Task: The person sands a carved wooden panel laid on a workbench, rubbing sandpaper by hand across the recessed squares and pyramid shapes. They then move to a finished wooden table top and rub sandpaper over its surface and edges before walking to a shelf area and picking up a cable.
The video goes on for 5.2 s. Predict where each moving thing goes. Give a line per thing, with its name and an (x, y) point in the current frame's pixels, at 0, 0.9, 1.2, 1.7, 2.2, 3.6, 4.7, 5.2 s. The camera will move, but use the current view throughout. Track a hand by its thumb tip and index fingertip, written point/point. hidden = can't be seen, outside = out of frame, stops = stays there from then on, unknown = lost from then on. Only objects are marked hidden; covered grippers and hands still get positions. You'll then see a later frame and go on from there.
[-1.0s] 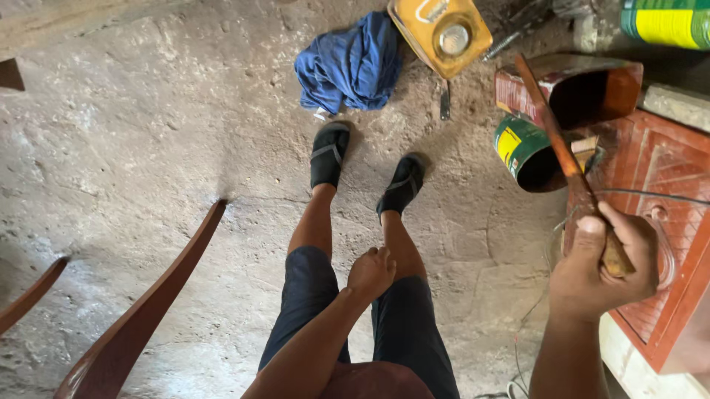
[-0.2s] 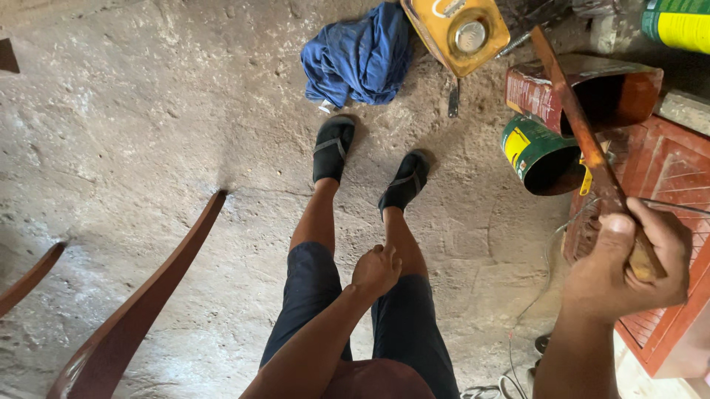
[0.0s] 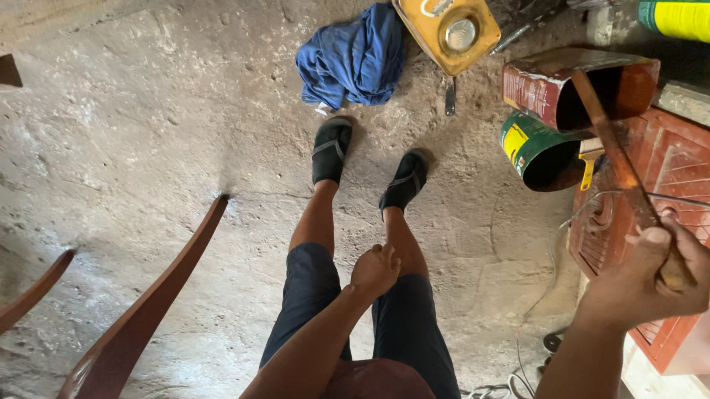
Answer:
wooden stirring stick: (626, 177) (614, 120) (612, 120) (585, 123) (636, 136) hidden hidden hidden
left hand: (397, 260)/(389, 250) (393, 258)/(385, 251) (394, 259)/(387, 249) (395, 258)/(387, 248) (395, 258)/(386, 248) (404, 367)/(411, 357) outside outside
right hand: (657, 229)/(659, 220) (611, 112)/(617, 108) (608, 108)/(613, 104) (597, 108)/(603, 104) (661, 141)/(668, 138) (475, 386)/(469, 388) outside outside

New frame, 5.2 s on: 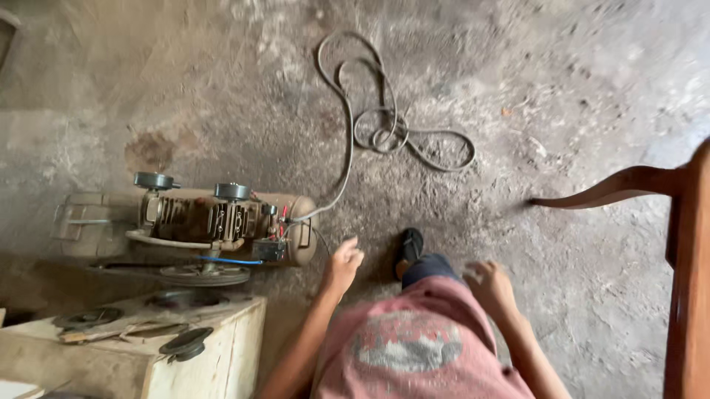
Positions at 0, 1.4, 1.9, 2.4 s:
grey air hose cable: (384, 120) (394, 128) (304, 22) hidden
left hand: (366, 248)/(360, 228) (354, 115)/(351, 111) (278, 77)/(278, 77) (151, 16)/(156, 27)
right hand: (462, 274)/(462, 261) (416, 157)/(416, 158) (312, 21)/(319, 21) outside

